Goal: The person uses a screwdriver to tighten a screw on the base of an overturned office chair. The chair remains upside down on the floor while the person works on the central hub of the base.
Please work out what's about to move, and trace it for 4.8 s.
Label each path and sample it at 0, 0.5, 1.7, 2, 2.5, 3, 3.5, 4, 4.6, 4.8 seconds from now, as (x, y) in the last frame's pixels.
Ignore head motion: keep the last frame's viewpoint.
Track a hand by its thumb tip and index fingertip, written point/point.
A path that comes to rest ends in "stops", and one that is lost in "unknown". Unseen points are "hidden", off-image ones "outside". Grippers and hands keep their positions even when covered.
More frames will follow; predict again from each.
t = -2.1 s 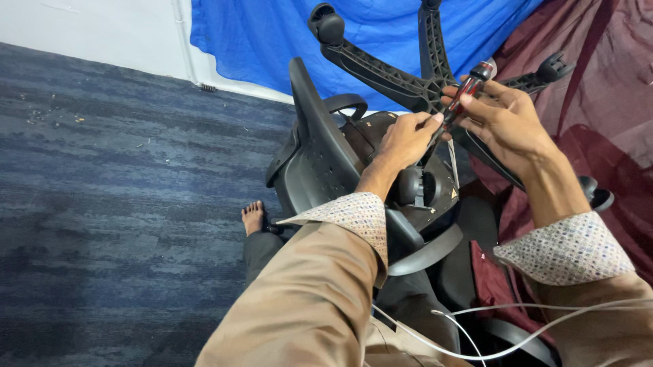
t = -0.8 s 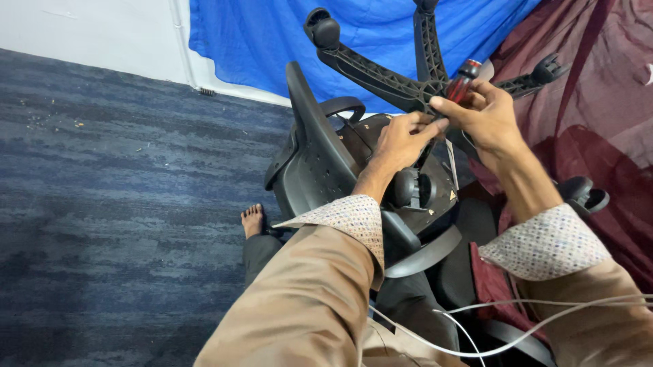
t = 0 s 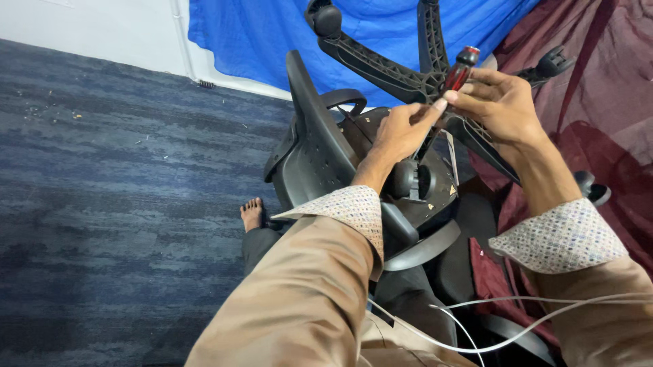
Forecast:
left hand: (441, 106)/(432, 113) (438, 109)/(433, 114) (453, 117)/(437, 110) (444, 108)/(442, 119) (446, 114)/(438, 119) (449, 112)/(439, 117) (451, 116)/(438, 116) (449, 120)/(438, 114) (448, 122)/(440, 117) (441, 116)/(440, 126)

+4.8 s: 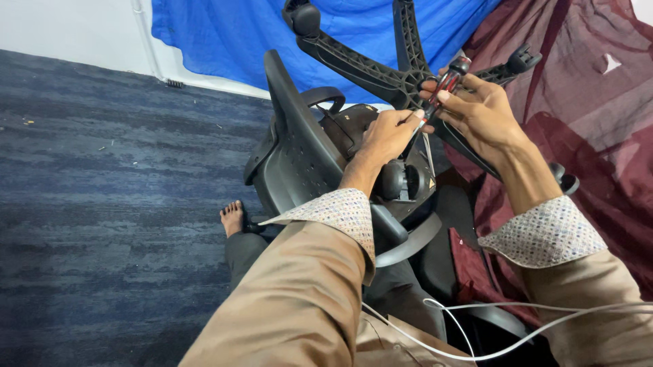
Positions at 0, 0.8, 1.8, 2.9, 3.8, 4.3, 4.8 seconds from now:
left hand: (425, 112)/(425, 122) (429, 115)/(426, 119) (444, 114)/(429, 103) (434, 108)/(434, 106) (432, 114)/(423, 108) (432, 110)/(426, 108) (429, 113)/(420, 106)
right hand: (444, 94)/(439, 82) (437, 91)/(441, 81) (442, 87)/(458, 69) (429, 83)/(438, 82) (426, 86)/(437, 79) (421, 82)/(435, 67) (426, 80)/(441, 69)

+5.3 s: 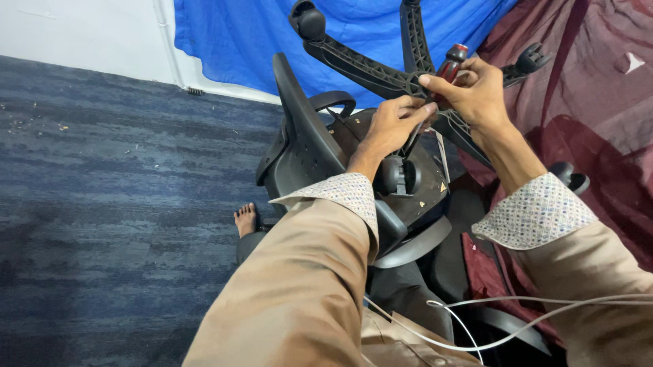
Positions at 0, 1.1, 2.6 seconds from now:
right hand: (428, 79)/(443, 70) (427, 72)/(427, 72) (422, 87)/(437, 71)

